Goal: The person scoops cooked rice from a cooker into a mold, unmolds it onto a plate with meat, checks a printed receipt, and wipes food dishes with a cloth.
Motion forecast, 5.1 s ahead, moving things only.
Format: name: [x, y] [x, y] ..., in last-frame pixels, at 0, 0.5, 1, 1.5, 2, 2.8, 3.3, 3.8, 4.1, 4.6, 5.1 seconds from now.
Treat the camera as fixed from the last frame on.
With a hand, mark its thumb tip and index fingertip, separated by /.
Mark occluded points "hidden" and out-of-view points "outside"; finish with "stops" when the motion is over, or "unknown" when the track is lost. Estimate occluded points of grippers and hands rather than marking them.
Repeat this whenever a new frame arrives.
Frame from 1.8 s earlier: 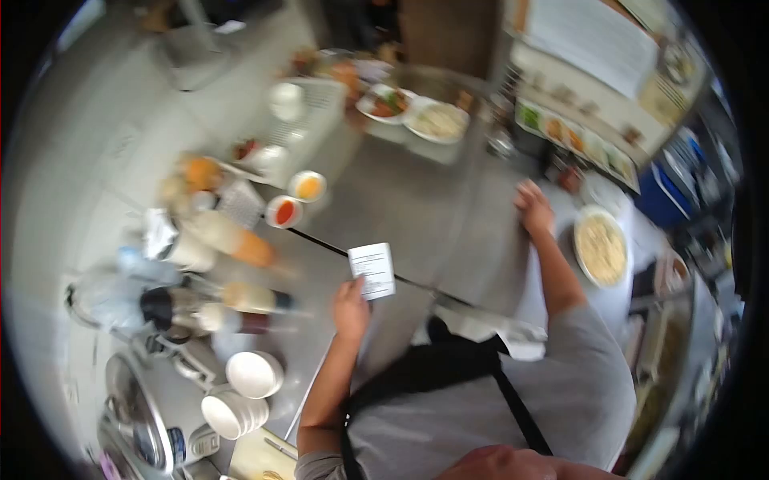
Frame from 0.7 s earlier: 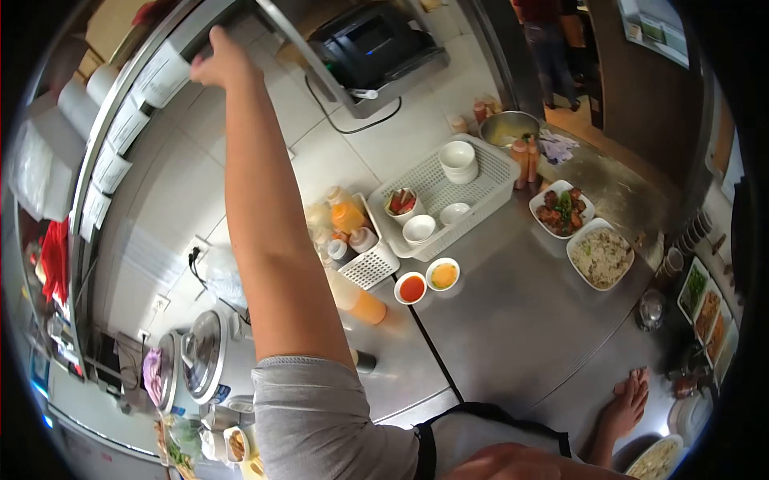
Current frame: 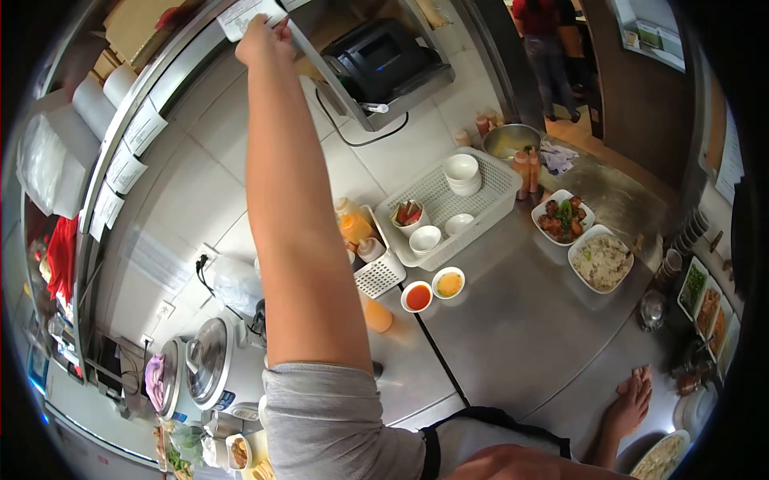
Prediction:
white printed receipt: [144, 127] [145, 126] [203, 53] [206, 57] [206, 57] [206, 57] [206, 57] hidden hidden hidden hidden
white printed receipt: [125, 169] [125, 169] [125, 169] [125, 169] [152, 123] [170, 102] [170, 102] hidden hidden hidden hidden
left hand: [264, 15]/[266, 19] [136, 132]/[155, 132] [217, 63]/[216, 63] [138, 151]/[167, 148] [169, 128]/[169, 129] [108, 199]/[130, 188] [110, 231]/[112, 228] [149, 289]/[157, 281] [234, 419]/[243, 414] [236, 466]/[244, 469] [241, 465]/[244, 465]
right hand: [631, 393]/[640, 378] [631, 393]/[639, 378] [630, 395]/[640, 379] [630, 393]/[640, 376] [629, 396]/[639, 377] [625, 395]/[635, 378] [624, 398]/[634, 382] [634, 369]/[641, 355] [627, 375]/[633, 361] [575, 438]/[585, 423] [537, 448]/[550, 435]

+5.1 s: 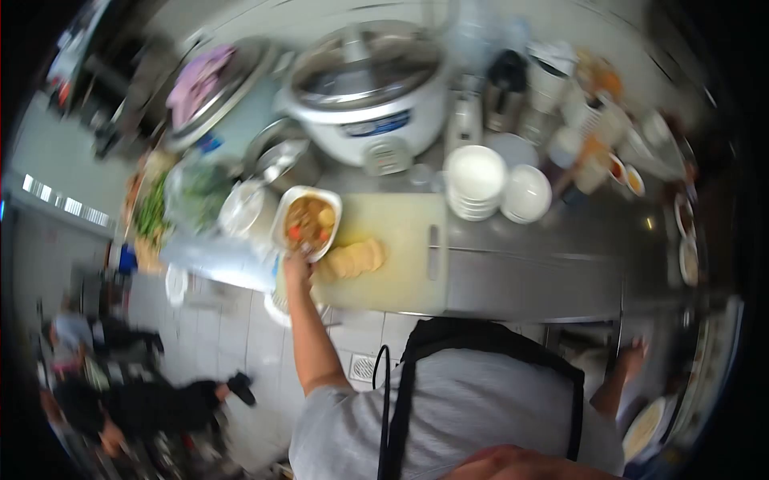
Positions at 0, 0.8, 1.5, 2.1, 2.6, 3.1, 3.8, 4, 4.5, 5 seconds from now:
square white bowl of curry: [308, 223] [574, 257] [640, 338] [646, 333] [649, 333] [648, 333] [648, 333] [648, 333] [652, 336] [668, 337]
pink cloth: hidden [635, 320] [660, 355] [655, 359] [655, 360] [660, 360] [657, 360] [657, 360] [662, 353] [676, 379]
left hand: [304, 246]/[306, 247] [567, 277]/[566, 258] [640, 320]/[640, 321] [650, 310]/[646, 313] [652, 311]/[648, 315] [663, 300]/[655, 303] [663, 303]/[656, 304] [662, 301]/[656, 301] [659, 304]/[654, 303] [682, 362]/[685, 357]
right hand: [636, 342]/[641, 338] [644, 329]/[643, 324] [673, 338]/[669, 337] [664, 322]/[663, 317] [663, 349]/[662, 343] [673, 330]/[672, 325] [666, 328]/[664, 324] [667, 342]/[666, 337] [663, 356]/[665, 347] [692, 374]/[694, 370]

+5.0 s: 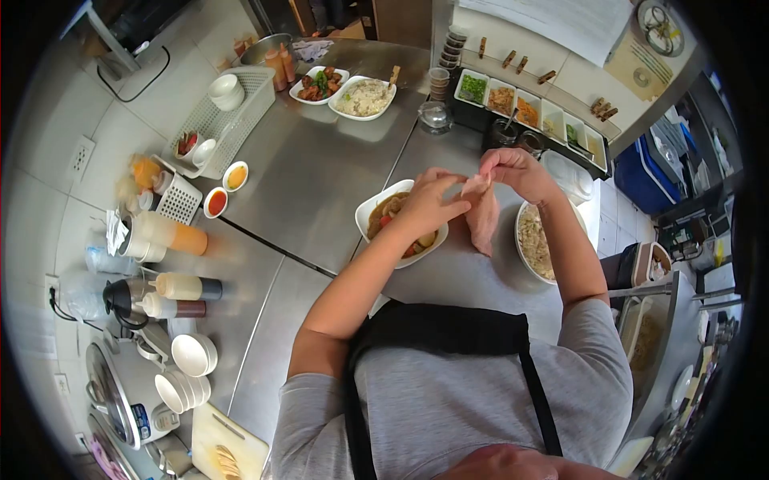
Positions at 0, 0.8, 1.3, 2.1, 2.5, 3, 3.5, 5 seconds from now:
pink cloth: [481, 214] [469, 220] [469, 230] [468, 223] [473, 238] [469, 228] [461, 227] [455, 221]
left hand: [456, 195]/[454, 181] [432, 211]/[436, 192] [361, 197]/[363, 205] [360, 201]/[362, 208] [361, 202]/[362, 209] [358, 210]/[359, 216] [364, 224]/[366, 231] [356, 221]/[362, 229]
right hand: [489, 178]/[483, 175] [482, 178]/[477, 175] [428, 193]/[425, 189] [452, 202]/[444, 197] [443, 209]/[435, 207] [426, 190]/[421, 188] [418, 190]/[414, 189] [450, 186]/[443, 185]

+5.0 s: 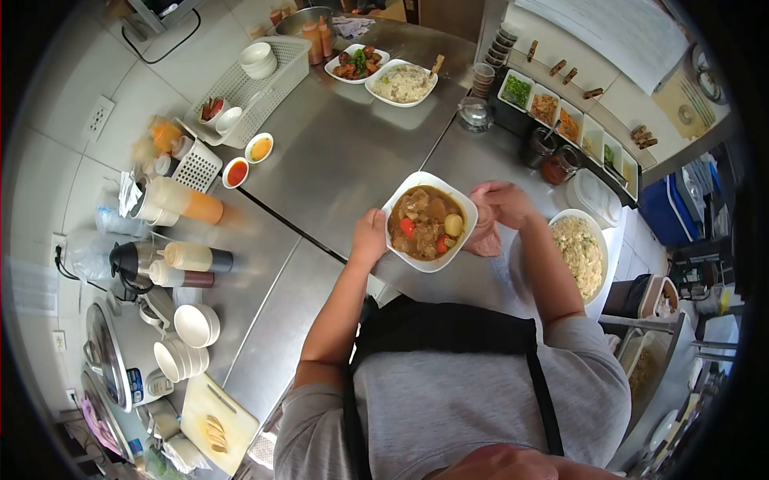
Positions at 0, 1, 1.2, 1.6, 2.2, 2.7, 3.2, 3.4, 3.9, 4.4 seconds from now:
square white bowl of curry: [428, 222] [428, 225] [430, 225] [435, 225] [435, 225] [425, 224] [416, 219] [409, 218] stops
pink cloth: [483, 228] [496, 220] [495, 204] [498, 198] [491, 197] [487, 210] [490, 215] [479, 211] [461, 213] [463, 214]
left hand: [381, 212]/[386, 221] [407, 179]/[406, 186] [403, 182]/[404, 189] [399, 186]/[400, 192] [395, 200]/[402, 210] [386, 228]/[391, 230] [389, 246]/[388, 232] [384, 247]/[383, 231] [381, 246]/[383, 232] [387, 247]/[387, 235]
right hand: [484, 191]/[476, 188] [468, 198]/[462, 194] [471, 202]/[464, 197] [476, 221]/[473, 217] [478, 217]/[471, 214] [496, 217]/[496, 215] [488, 195]/[494, 190] [469, 183]/[472, 179] [452, 205]/[443, 199] [464, 197]/[456, 195]

